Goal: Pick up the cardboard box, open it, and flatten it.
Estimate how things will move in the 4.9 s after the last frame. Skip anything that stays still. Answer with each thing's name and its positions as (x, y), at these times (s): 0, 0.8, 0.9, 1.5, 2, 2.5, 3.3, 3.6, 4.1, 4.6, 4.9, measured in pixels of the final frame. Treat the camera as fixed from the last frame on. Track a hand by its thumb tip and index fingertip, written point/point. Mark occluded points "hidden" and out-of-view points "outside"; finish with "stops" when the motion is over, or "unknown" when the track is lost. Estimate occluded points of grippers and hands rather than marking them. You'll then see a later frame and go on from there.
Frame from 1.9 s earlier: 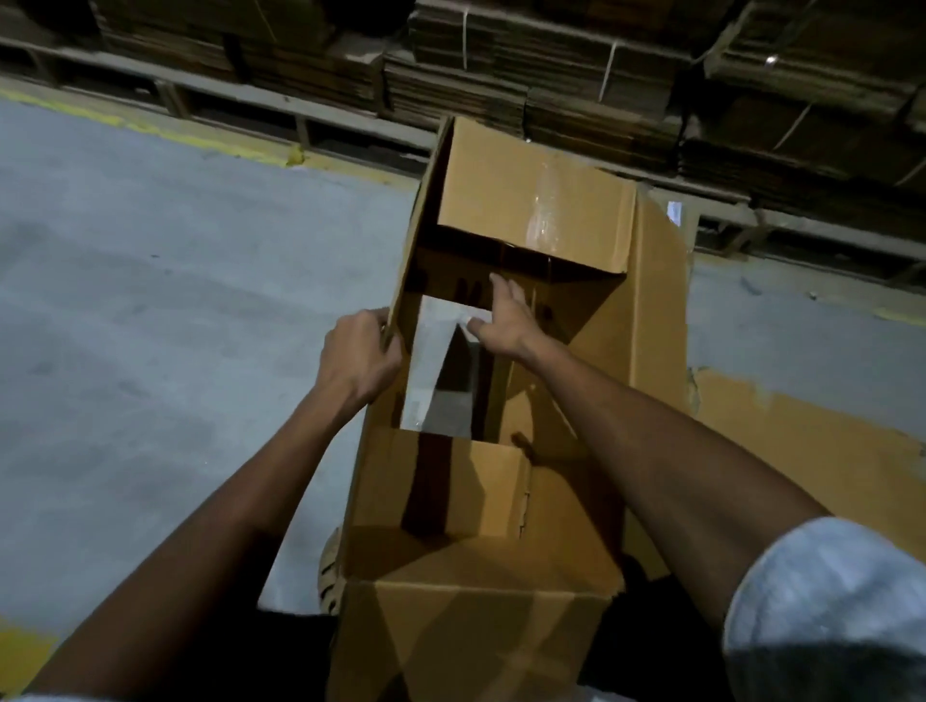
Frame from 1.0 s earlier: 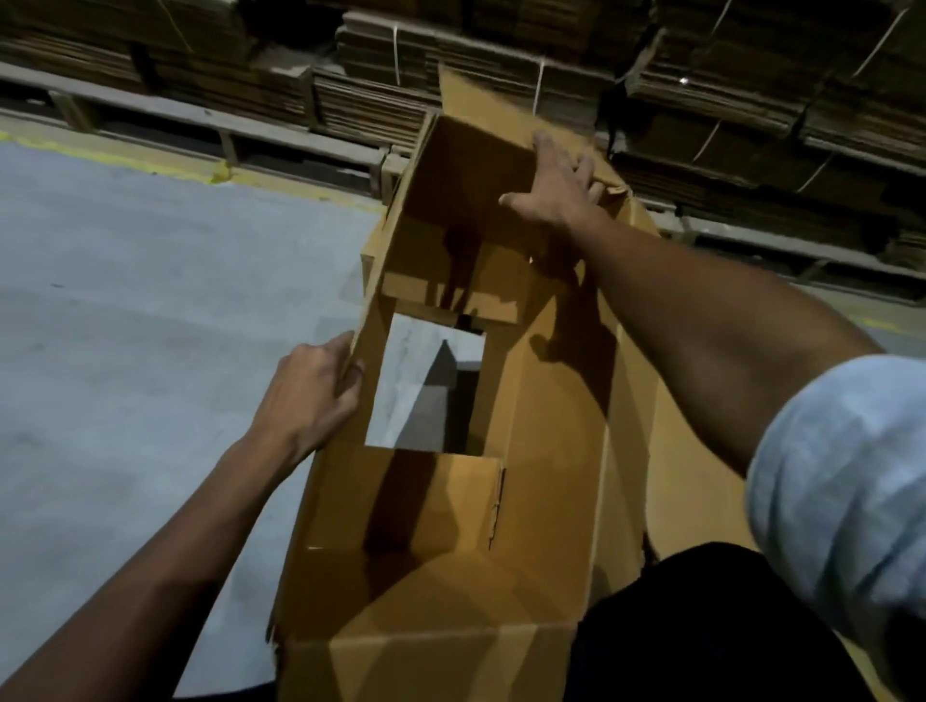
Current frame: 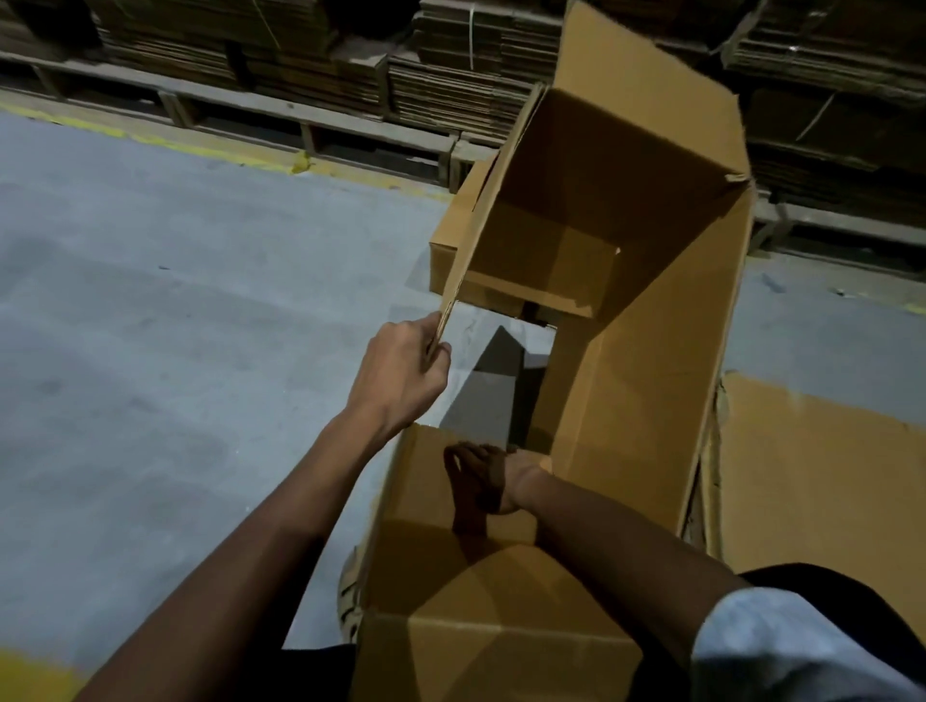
large brown cardboard box: (557, 355) (577, 366) (584, 377) (619, 374) (619, 368) (617, 379) (601, 341) (605, 327) (574, 369) (507, 434) (488, 444)
left hand: (446, 334)/(450, 327) (452, 351)/(459, 343) (457, 358)/(467, 345) (510, 391)/(515, 380) (532, 415)/(537, 405) (570, 426)/(541, 413) (567, 440)/(532, 356) (526, 362)/(533, 343) (504, 363)/(511, 344) (452, 404)/(471, 392) (463, 406)/(473, 397)
right hand: (477, 496)/(459, 446) (570, 357)/(585, 320) (593, 340)/(615, 296) (689, 365)/(713, 348) (672, 331)/(665, 339) (714, 310)/(702, 322) (694, 335)/(690, 321) (684, 310)/(684, 303) (715, 278)/(759, 220) (613, 350)/(624, 344) (545, 374)/(565, 389)

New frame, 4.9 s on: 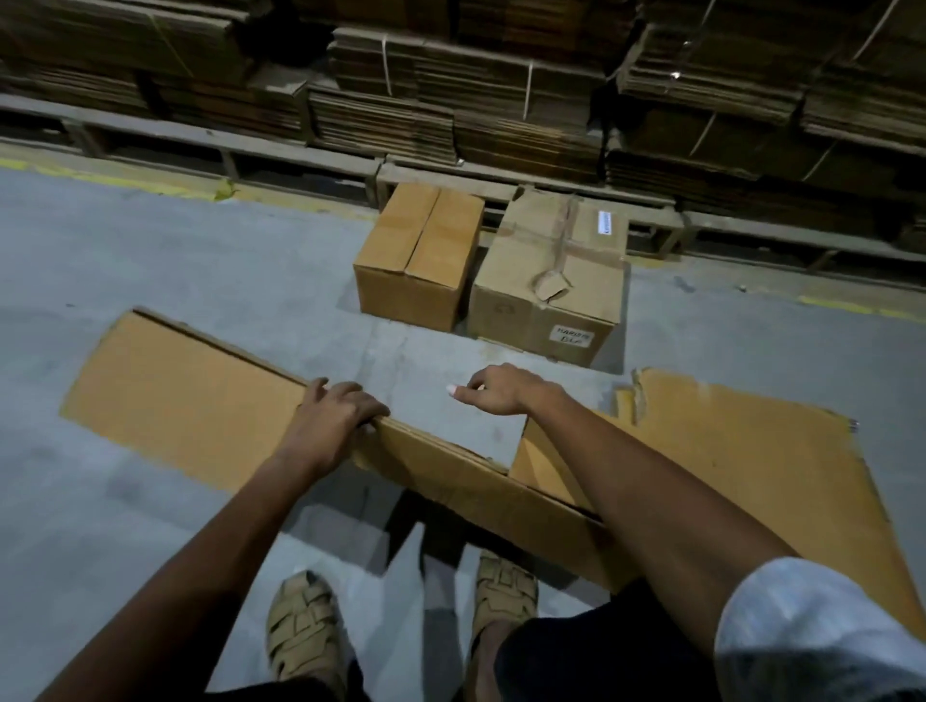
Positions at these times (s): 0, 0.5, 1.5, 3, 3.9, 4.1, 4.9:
large brown cardboard box: (398, 460) (377, 526) (379, 510) (379, 497) (400, 500) (391, 498) (371, 505)
left hand: (369, 426)/(381, 416) (369, 507)/(352, 469) (384, 508)/(368, 428) (429, 532)/(447, 476) (480, 563)/(444, 484) (484, 577)/(459, 485) (467, 514)/(461, 498)
right hand: (448, 388)/(475, 400) (408, 494)/(426, 467) (454, 461)/(455, 442) (587, 492)/(635, 474) (621, 496)/(645, 506) (640, 496)/(682, 482) (496, 548)/(488, 478)

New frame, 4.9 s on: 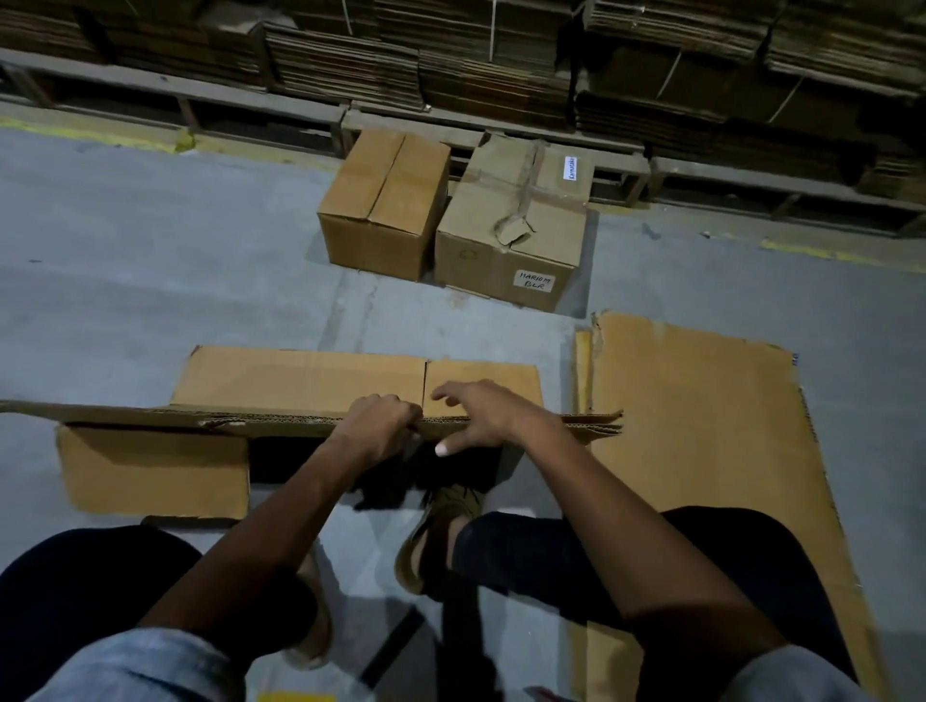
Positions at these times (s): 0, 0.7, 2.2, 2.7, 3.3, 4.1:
large brown cardboard box: (326, 420) (345, 407) (408, 335) (411, 362) (517, 350) (858, 476)
left hand: (416, 429)/(413, 417) (346, 399)/(343, 392) (204, 353)/(120, 284) (174, 290)/(149, 217) (411, 244)/(417, 226) outside
right hand: (436, 451)/(434, 396) (415, 415)/(396, 378) (511, 344)/(508, 316) (511, 321)/(508, 280) (768, 377)/(750, 327) outside

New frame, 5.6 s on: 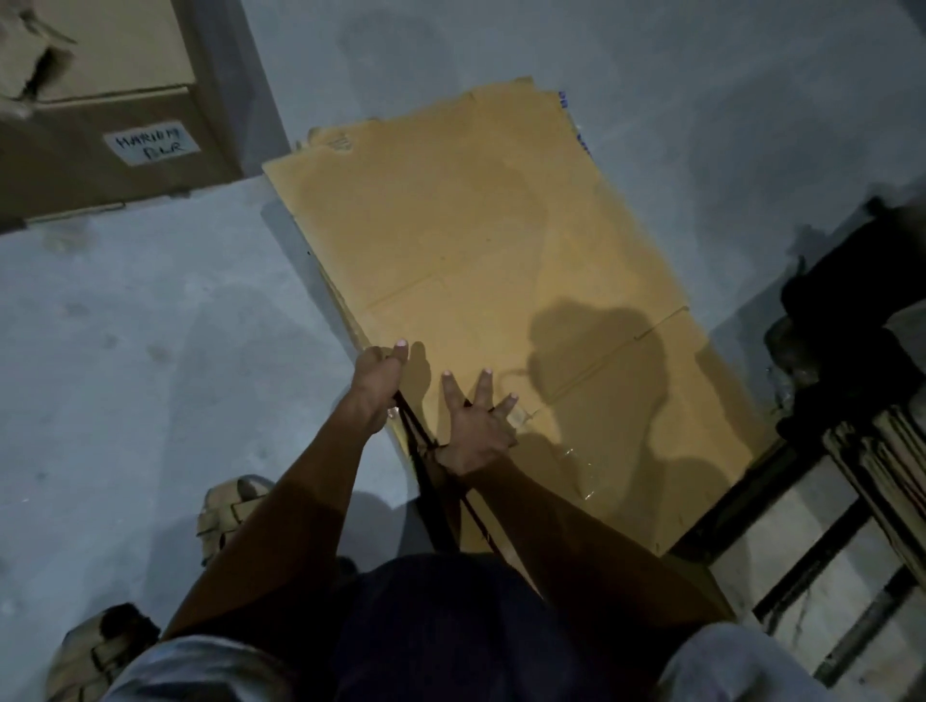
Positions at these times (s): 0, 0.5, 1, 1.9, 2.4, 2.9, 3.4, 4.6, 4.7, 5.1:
large brown cardboard box: (521, 326) (526, 249) stops
taped beige box with white labels: (101, 94) (101, 94) (101, 94) outside outside (10, 366) (14, 342) outside hidden outside
left hand: (401, 338)/(378, 349) (305, 317)/(276, 312) outside outside outside outside outside unknown
right hand: (456, 414)/(456, 358) (381, 372)/(397, 351) (88, 182)/(135, 143) (195, 182)/(208, 155) (217, 371)/(255, 339) (304, 443)/(312, 426) (294, 414)/(287, 417) (122, 611)/(117, 613) outside outside/(141, 495)

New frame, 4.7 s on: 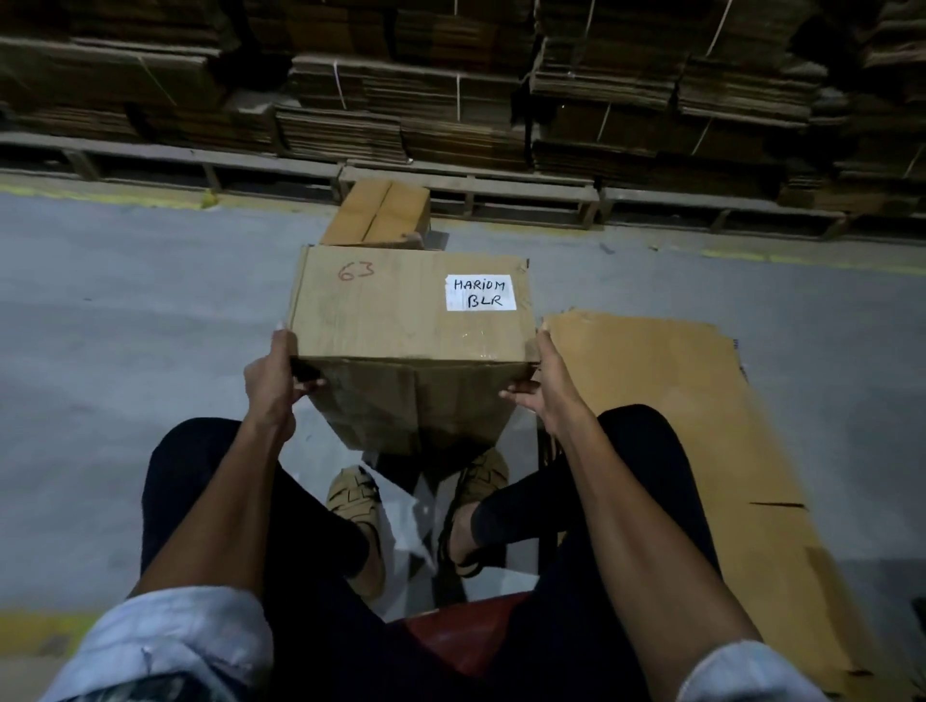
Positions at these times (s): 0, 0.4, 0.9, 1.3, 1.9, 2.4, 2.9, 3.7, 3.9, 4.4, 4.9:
taped beige box with white labels: (412, 343) (407, 357) (399, 355) (403, 354) (413, 370) (407, 335) (423, 353) (399, 386) (396, 381) (392, 377) (369, 371)
left hand: (287, 327)/(305, 348) (347, 375)/(302, 358) (354, 395)/(313, 387) (330, 331)/(299, 342) (362, 399)/(329, 387) (332, 350)/(316, 341) (363, 359)/(343, 349) (368, 451)/(329, 403) (363, 462)/(332, 407) (350, 484)/(331, 405) (277, 396)/(280, 420)
right hand: (535, 328)/(514, 342) (478, 377)/(512, 355) (469, 411)/(494, 393) (493, 346)/(506, 337) (474, 403)/(498, 394) (487, 347)/(505, 333) (477, 368)/(514, 345) (437, 487)/(450, 424) (426, 488)/(408, 441) (400, 489)/(394, 435) (370, 477)/(375, 443)

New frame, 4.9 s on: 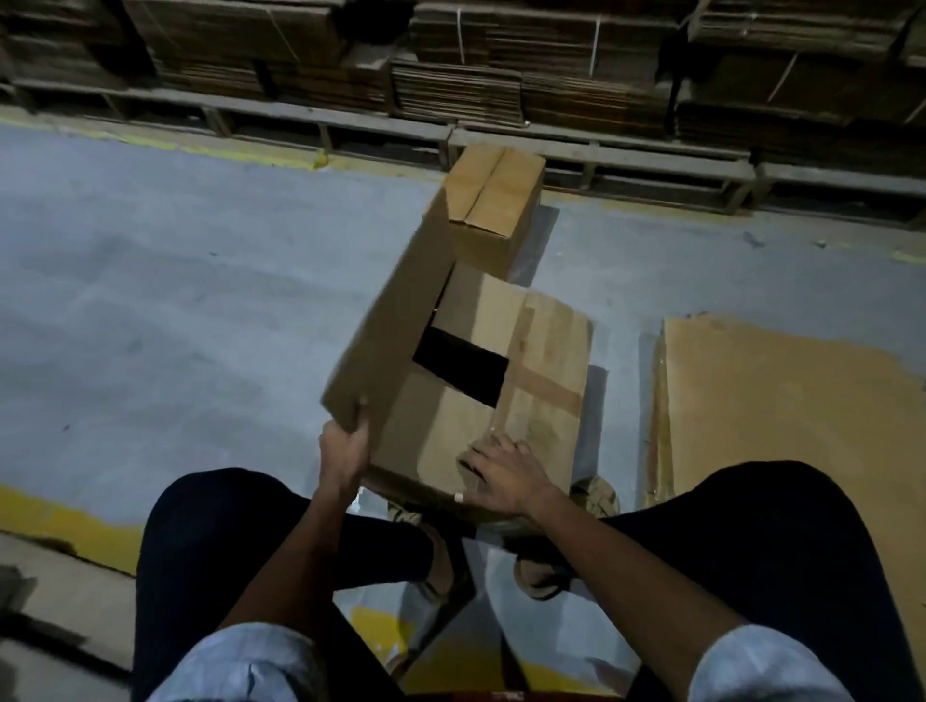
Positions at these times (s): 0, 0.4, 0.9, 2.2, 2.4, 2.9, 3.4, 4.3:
taped beige box with white labels: (470, 384) (465, 383) (489, 394) (486, 389) (485, 387) (480, 402) (490, 434) (500, 412)
left hand: (371, 397)/(371, 417) (346, 415)/(308, 459) (386, 418)/(357, 433) (438, 422)/(399, 385) (417, 387)/(390, 374) (364, 432)/(354, 429) (400, 458)/(388, 424) (487, 328)/(443, 340)
right hand: (456, 495)/(463, 453) (505, 458)/(517, 438) (566, 483)/(587, 431) (507, 419)/(528, 405) (520, 402)/(529, 412) (519, 479)/(515, 455) (470, 559)/(479, 515) (487, 383)/(495, 367)

